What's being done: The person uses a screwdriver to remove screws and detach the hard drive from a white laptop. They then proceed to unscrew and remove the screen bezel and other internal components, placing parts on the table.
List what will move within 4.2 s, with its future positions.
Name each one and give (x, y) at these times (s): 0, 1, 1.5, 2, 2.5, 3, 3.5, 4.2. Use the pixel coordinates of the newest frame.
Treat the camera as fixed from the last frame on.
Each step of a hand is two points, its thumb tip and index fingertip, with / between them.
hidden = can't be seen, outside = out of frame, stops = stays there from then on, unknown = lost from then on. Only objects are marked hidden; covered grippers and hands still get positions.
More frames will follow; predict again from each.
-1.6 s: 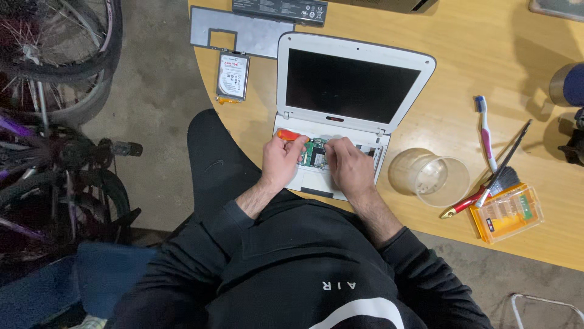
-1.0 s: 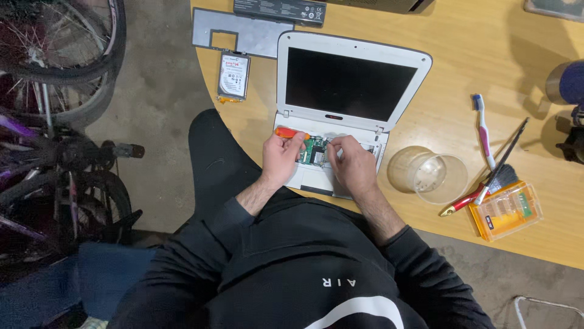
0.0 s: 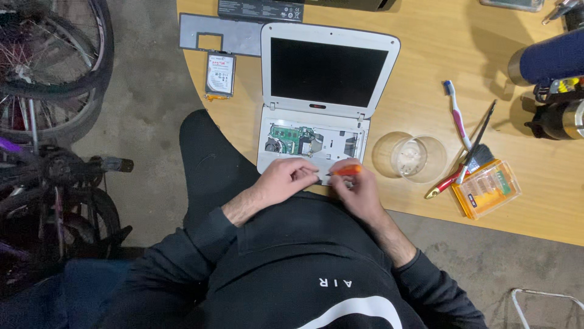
white laptop: (318, 105) (319, 104) (318, 104) (320, 104) (318, 104) (314, 135) (316, 149) (321, 143)
orange-handled screwdriver: (344, 171) (358, 167) (363, 166) (388, 191) (383, 186) (391, 208) (394, 219) (386, 194)
left hand: (317, 182)/(315, 171) (268, 163)/(258, 157) (271, 169)/(267, 165) (274, 167)/(265, 141) (267, 151)/(257, 131) (258, 175)/(258, 159) (260, 188)/(261, 172) (270, 118)/(274, 114)
right hand: (329, 178)/(332, 175) (356, 162)/(350, 163) (363, 161)/(354, 164) (393, 181)/(374, 188) (356, 183)/(374, 194) (357, 215)/(385, 220) (359, 231)/(389, 232) (367, 199)/(380, 205)

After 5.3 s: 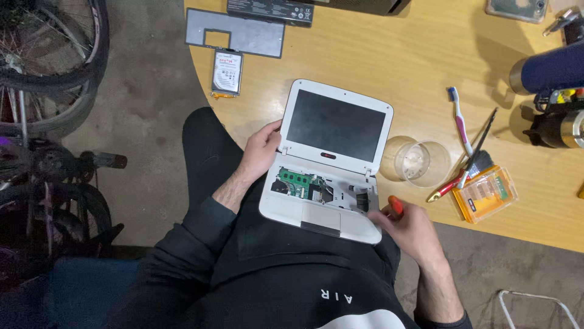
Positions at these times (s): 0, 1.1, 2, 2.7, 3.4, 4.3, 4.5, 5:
orange-handled screwdriver: (393, 206) (306, 141) hidden hidden hidden hidden hidden hidden
left hand: (278, 133)/(285, 123) (284, 154)/(279, 121) stops
right hand: (368, 217)/(383, 226) (295, 145)/(298, 140) (283, 137)/(299, 140) (293, 141)/(297, 136) (284, 137)/(300, 140) (286, 150)/(287, 138) (287, 141)/(292, 139) (289, 147)/(291, 138)

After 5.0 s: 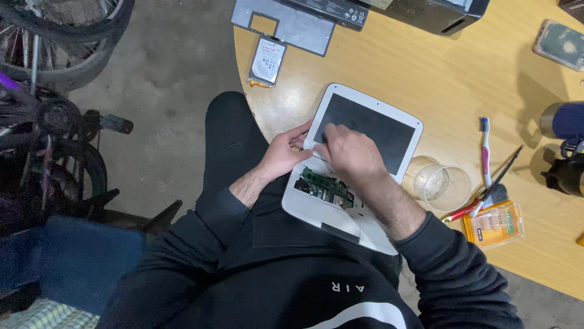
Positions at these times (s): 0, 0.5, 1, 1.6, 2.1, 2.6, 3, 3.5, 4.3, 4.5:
orange-handled screwdriver: hidden (348, 153) (379, 178) (384, 188) (387, 196) (432, 197) (458, 204) (401, 180) (371, 147) (367, 112)
left hand: (312, 153)/(310, 122) (309, 153)/(312, 122) (343, 172)/(348, 157) (356, 176)/(359, 173) (375, 198)/(373, 197) (353, 185)/(353, 184) (323, 138)/(319, 137) (310, 134)/(316, 113) (327, 105)/(330, 90) (329, 99)/(334, 93)
right hand: (321, 150)/(326, 141) (342, 158)/(342, 151) (374, 178)/(372, 172) (380, 188)/(380, 181) (369, 195)/(366, 191) (414, 201)/(415, 198) (455, 210)/(463, 203) (395, 184)/(389, 189) (365, 155)/(373, 141) (359, 112)/(363, 105)

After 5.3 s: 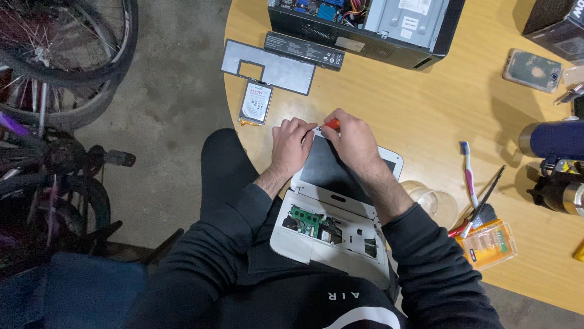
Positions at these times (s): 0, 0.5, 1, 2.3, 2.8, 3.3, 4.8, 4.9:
orange-handled screwdriver: (330, 125) hidden hidden hidden hidden hidden (340, 148) (344, 157)
left hand: (313, 131)/(316, 127) (312, 133)/(316, 128) (311, 134)/(313, 132) (311, 134)/(312, 133) (312, 134)/(313, 134) (312, 133)/(313, 133) (309, 137)/(315, 125) (308, 144)/(312, 129)
right hand: (324, 128)/(329, 122) (326, 122)/(329, 123) (322, 124)/(331, 121) (319, 126)/(315, 120) (321, 126)/(322, 119) (330, 122)/(328, 119) (339, 149)/(341, 141) (342, 161)/(341, 150)

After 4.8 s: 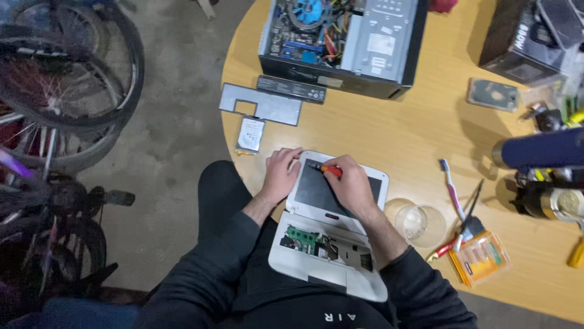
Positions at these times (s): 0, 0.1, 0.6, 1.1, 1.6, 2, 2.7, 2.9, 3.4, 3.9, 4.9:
orange-handled screwdriver: (328, 169) (332, 176) (341, 206) (347, 215) (363, 228) (380, 239) (433, 236) (426, 222) (409, 180) (402, 178) hidden
left hand: (299, 161)/(304, 150) (298, 168)/(302, 153) (319, 196)/(323, 191) (327, 204)/(330, 203) (344, 224)/(347, 223) (361, 236)/(363, 238) (387, 191)/(387, 169) (387, 192)/(385, 171) (386, 195)/(379, 174) stops
right hand: (327, 170)/(328, 163) (330, 180)/(329, 170) (337, 208)/(334, 196) (342, 218)/(340, 206) (350, 228)/(349, 220) (368, 237)/(368, 231) (425, 241)/(435, 232) (420, 218)/(423, 212) (403, 181)/(407, 176) (397, 178)/(401, 173) (392, 170)/(407, 163)

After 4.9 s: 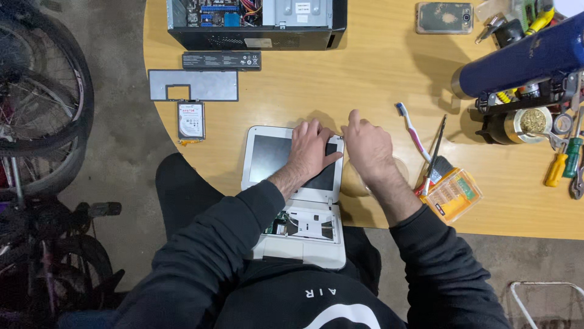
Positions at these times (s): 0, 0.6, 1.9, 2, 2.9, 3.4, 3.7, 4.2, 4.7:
orange-handled screwdriver: hidden (343, 137) (339, 134) (340, 134) (347, 134) (386, 187) (396, 199) (408, 203) (396, 212)
left hand: (339, 156)/(330, 137) (339, 157)/(329, 140) (339, 156)/(328, 140) (340, 155)/(327, 142) (339, 156)/(330, 138) (340, 158)/(333, 138) (361, 174)/(368, 168) (377, 183)/(377, 180) (326, 146)/(323, 150)
right hand: (341, 129)/(356, 118) (340, 142)/(344, 126) (338, 134)/(337, 131) (336, 135)/(346, 130) (348, 138)/(349, 132) (381, 190)/(381, 182) (393, 200)/(394, 196) (403, 204)/(405, 202) (381, 212)/(393, 202)

